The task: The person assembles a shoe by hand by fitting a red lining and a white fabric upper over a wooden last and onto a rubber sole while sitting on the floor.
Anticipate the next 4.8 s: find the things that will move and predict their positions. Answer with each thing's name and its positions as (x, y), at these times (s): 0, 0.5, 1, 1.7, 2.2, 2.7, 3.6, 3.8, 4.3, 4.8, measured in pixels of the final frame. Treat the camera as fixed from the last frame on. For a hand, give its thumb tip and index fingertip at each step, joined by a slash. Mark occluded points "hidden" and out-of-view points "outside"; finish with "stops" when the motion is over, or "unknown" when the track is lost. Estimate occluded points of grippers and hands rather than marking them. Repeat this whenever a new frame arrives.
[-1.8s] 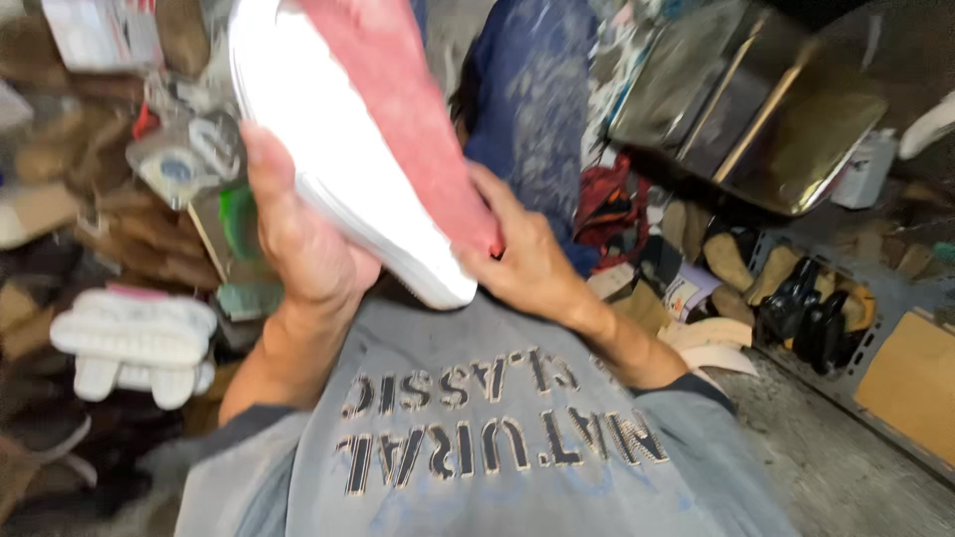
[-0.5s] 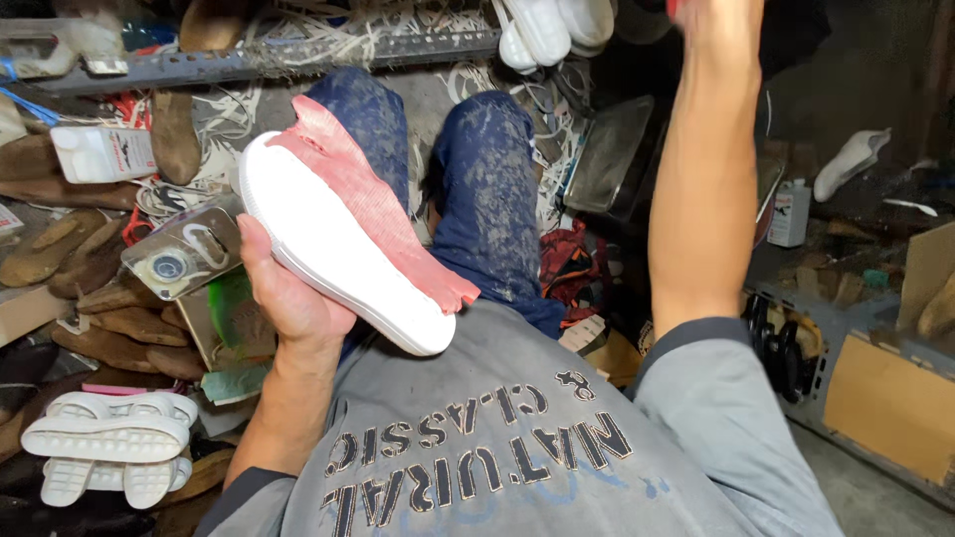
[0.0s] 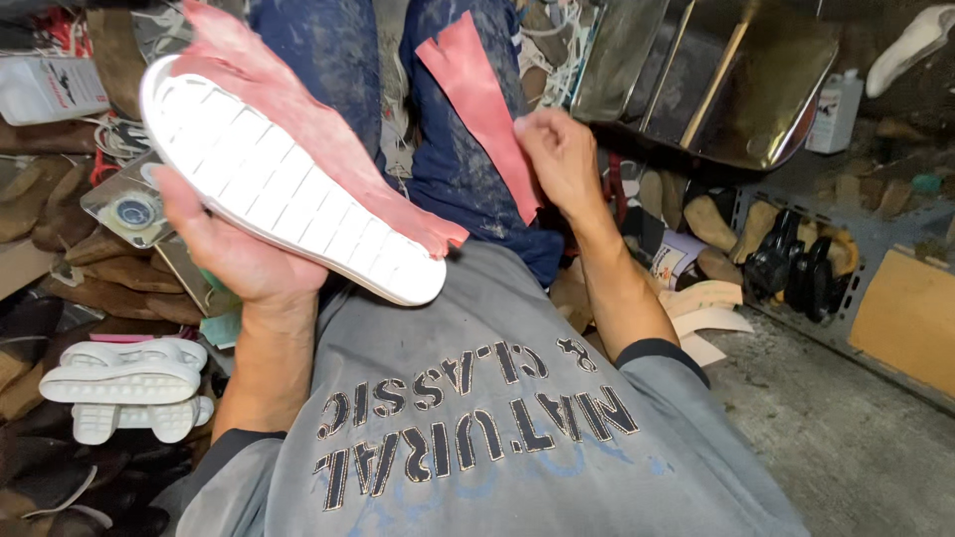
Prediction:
white rubber sole: (284, 191) (244, 184) (256, 163) (286, 176) (275, 222) (328, 228) (263, 159) (285, 182) (261, 177) (279, 179)
red lining strip: (313, 131) (286, 131) (297, 110) (344, 121) (353, 199) (402, 243) (328, 95) (316, 37) (353, 71) (372, 74)
red lining strip: (480, 107) (478, 102) (483, 122) (525, 223) (480, 68) (437, 161) (481, 78) (357, 143) (311, 161) (345, 167)
left hand: (159, 187)/(202, 97) (114, 188)/(152, 94) (121, 161)/(155, 60) (173, 193)/(220, 97) (126, 195)/(309, 101) (208, 170)/(415, 116) (146, 184)/(215, 88) (211, 199)/(286, 93) (233, 212)/(305, 118) (255, 215)/(334, 137)
right hand: (520, 135)/(522, 140) (553, 107)/(543, 95) (542, 193)/(555, 189) (533, 184)/(546, 108) (501, 75)/(513, 49) (494, 267)/(476, 256) (482, 110)/(480, 73) (372, 162)/(356, 129) (334, 188)/(313, 174) (338, 217)/(317, 175)

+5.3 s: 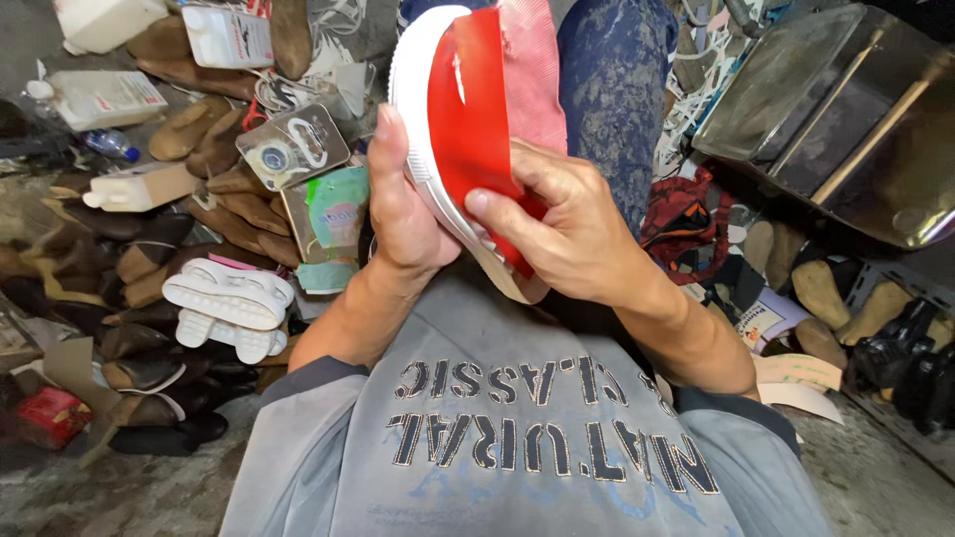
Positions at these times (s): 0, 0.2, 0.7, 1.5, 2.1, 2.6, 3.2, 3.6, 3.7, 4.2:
white rubber sole: (425, 157) (439, 156) (452, 182) (451, 165) (452, 171) (439, 199) (429, 195) (405, 179) (421, 170) (513, 195)
red lining strip: (534, 90) (549, 87) (536, 107) (537, 35) (521, 114) (511, 163) (505, 185) (491, 156) (509, 148) (580, 210)
red lining strip: (472, 134) (486, 135) (483, 155) (511, 144) (504, 146) (464, 189) (451, 206) (435, 183) (459, 169) (489, 170)
left hand: (380, 118)/(472, 71) (397, 109)/(474, 67) (393, 81)/(482, 54) (413, 128)/(480, 69) (400, 102)/(481, 63) (392, 97)/(449, 95) (362, 100)/(428, 90) (326, 114)/(392, 54) (352, 121)/(425, 67) (453, 100)/(501, 70)
right hand: (473, 200)/(458, 163) (478, 195)/(465, 179) (494, 205)/(525, 215) (488, 211)/(482, 188) (517, 195)/(512, 111) (493, 269)/(478, 236) (488, 328)/(491, 270) (477, 277)/(493, 206) (467, 255)/(482, 211) (566, 109)/(581, 55)

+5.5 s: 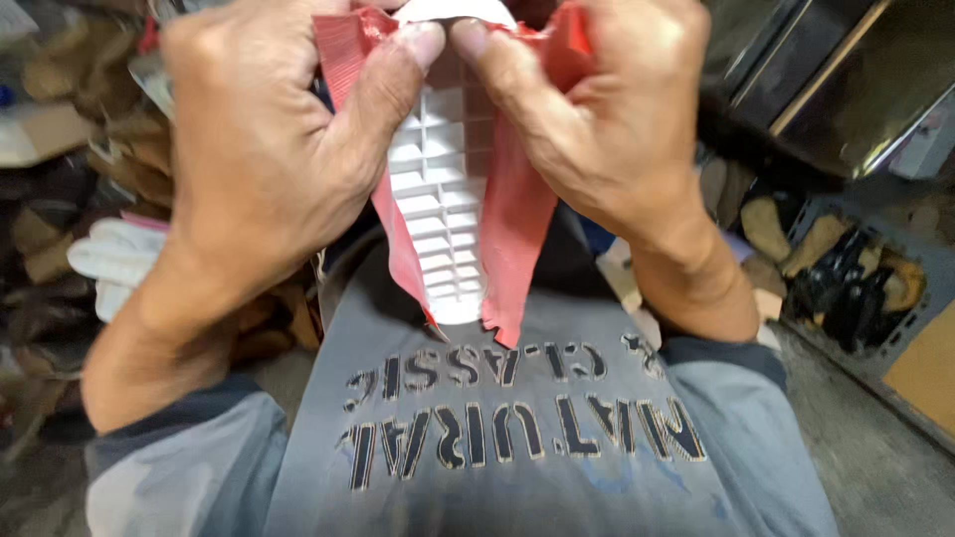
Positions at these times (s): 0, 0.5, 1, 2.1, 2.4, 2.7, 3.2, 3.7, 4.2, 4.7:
white rubber sole: (442, 172) (431, 143) (437, 165) (407, 134) (374, 118) (388, 118) (343, 70) (364, 96) (380, 157) (399, 176)
red lining strip: (518, 201) (505, 143) (509, 169) (497, 133) (478, 149) (482, 199) (414, 24) (447, 32) (466, 123) (483, 133)
red lining strip: (380, 179) (347, 144) (373, 183) (372, 168) (409, 86) (431, 96) (363, 32) (388, 107) (399, 219) (365, 206)
left hand: (415, 39)/(397, 64) (364, 120)/(339, 63) (370, 111)/(372, 39) (251, 77)/(346, 10) (295, 81)/outside (315, 97)/outside outside outside (259, 51)/(390, 28) (274, 93)/(379, 47)
right hand: (474, 41)/(529, 65) (502, 101)/(500, 5) (491, 92)/(486, 31) (470, 153)/(473, 42) (568, 150)/(595, 18) (546, 199)/outside (432, 198)/(439, 78) (437, 223)/(436, 114) (442, 313)/(436, 200) (462, 309)/(448, 242)

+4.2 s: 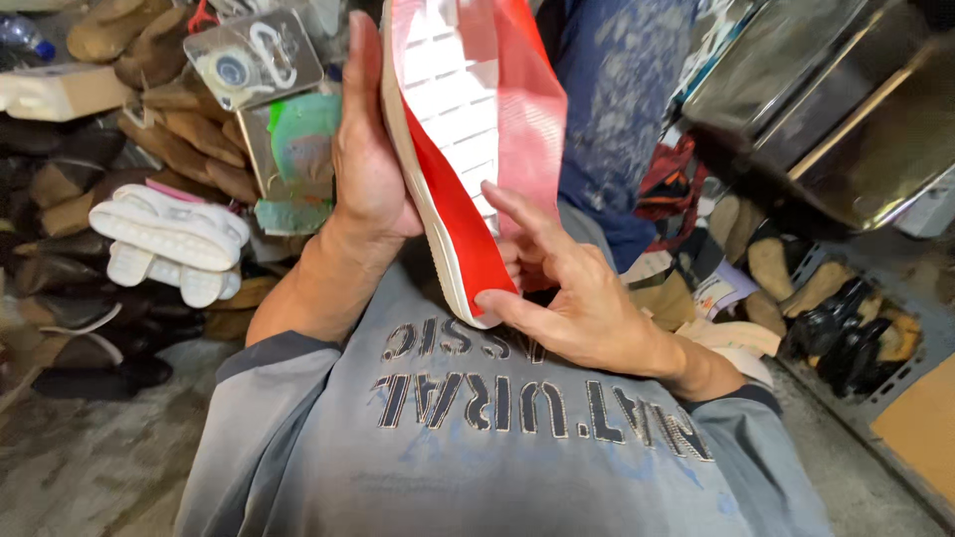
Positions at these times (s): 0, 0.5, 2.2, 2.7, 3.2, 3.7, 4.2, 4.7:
white rubber sole: (448, 149) (463, 169) (393, 64) (407, 49) (388, 72) (393, 128) (399, 146) (424, 48)
red lining strip: (533, 127) (548, 138) (460, 53) (466, 62) (441, 74) (430, 84) (431, 109) outside
red lining strip: (457, 209) (430, 193) (309, 44) (321, 9) (301, 46) (328, 154) (345, 184) (371, 96)
white shoe upper on wooden last: hidden hidden hidden hidden hidden (910, 337) (742, 224) (695, 168)
left hand: (360, 39)/(475, 31) (366, 79)/(464, 48) outside outside (271, 43)/outside (324, 102)/outside (322, 143)/(303, 48) (331, 34)/outside
right hand: (482, 302)/(489, 195) (503, 300)/(501, 236) outside unknown

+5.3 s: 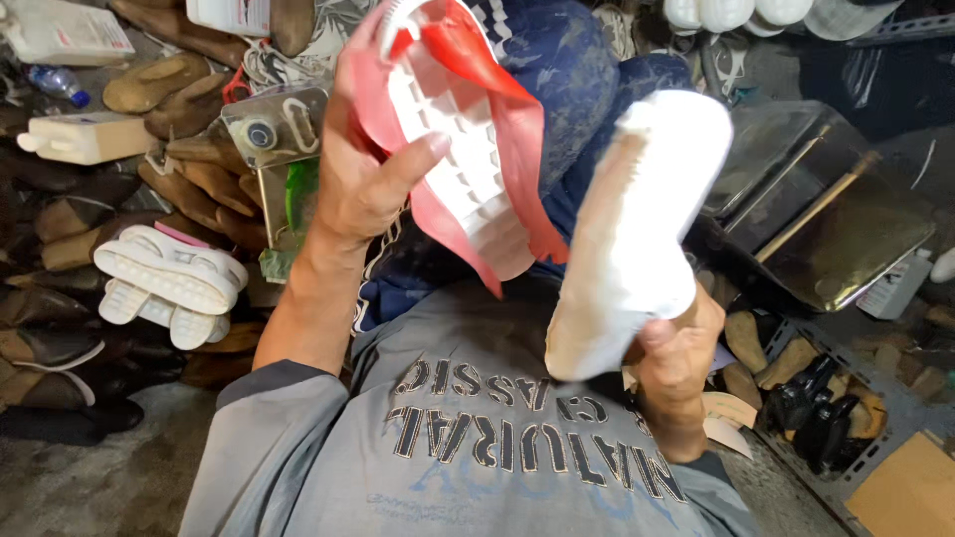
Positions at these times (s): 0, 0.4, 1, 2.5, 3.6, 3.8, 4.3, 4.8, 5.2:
white rubber sole: (455, 149) (419, 214) (463, 253) (436, 171) (400, 108) (402, 104) (403, 92) stops
red lining strip: (519, 134) (452, 194) (524, 276) (494, 156) (481, 92) (486, 91) (490, 79) stops
red lining strip: (403, 172) (364, 240) (402, 274) (383, 200) (385, 188) (385, 184) (385, 173) (385, 170) (382, 166)
white shoe upper on wooden last: (639, 231) (611, 151) (645, 192) (680, 220) (503, 216) (502, 216) (499, 204) stops
left hand: (438, 149)/(390, 5) (365, 162)/(358, 78) (434, 222)/(414, 133) (380, 178)/(383, 104) (448, 245)/(393, 56) (448, 239)/(394, 55) (449, 216)/(401, 48) (450, 208)/(406, 45) (448, 204)/(405, 43)
right hand: (656, 330)/(655, 260) (622, 224)/(679, 167) (503, 182)/(503, 152) (649, 338)/(688, 267) (507, 295)/(558, 224) (505, 293)/(558, 224) (504, 281)/(556, 211) stops

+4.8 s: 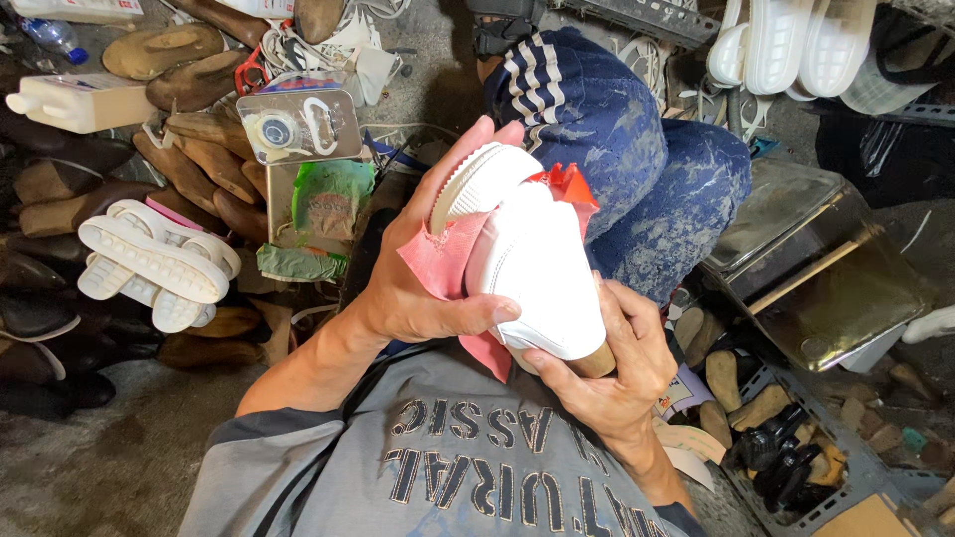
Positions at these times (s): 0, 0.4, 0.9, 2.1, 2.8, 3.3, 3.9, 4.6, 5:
white rubber sole: (475, 185) (473, 180) (474, 181) (516, 387) (600, 421) (690, 426) (691, 415) (682, 413) (643, 424)
red lining strip: (570, 188) (567, 181) (567, 189) (630, 335) (599, 362) (716, 389) (717, 382) (699, 377) (640, 386)
red lining strip: (445, 264) (441, 257) (437, 260) (541, 518) (691, 389) (783, 398) (757, 362) (750, 355) (741, 351)
white shoe upper on wooden last: (540, 277) (536, 273) (535, 275) (629, 423) (658, 358) (718, 332) (707, 317) (698, 316) (684, 333)
left hand: (510, 317)/(482, 133) (508, 312)/(479, 128) (506, 309)/(481, 134) (577, 524)/(487, 367) (590, 415)/(603, 354) (691, 431)/(725, 371) (697, 387)/(729, 363) (676, 371)/(715, 357) (641, 401)/(654, 361)
right hand: (531, 352)/(595, 291) (531, 350)/(593, 288) (527, 348)/(588, 288) (696, 352)/(636, 316) (638, 226)/(604, 270) (679, 444)/(769, 429) (695, 405)/(770, 426) (679, 410)/(759, 427) (610, 440)/(709, 401)

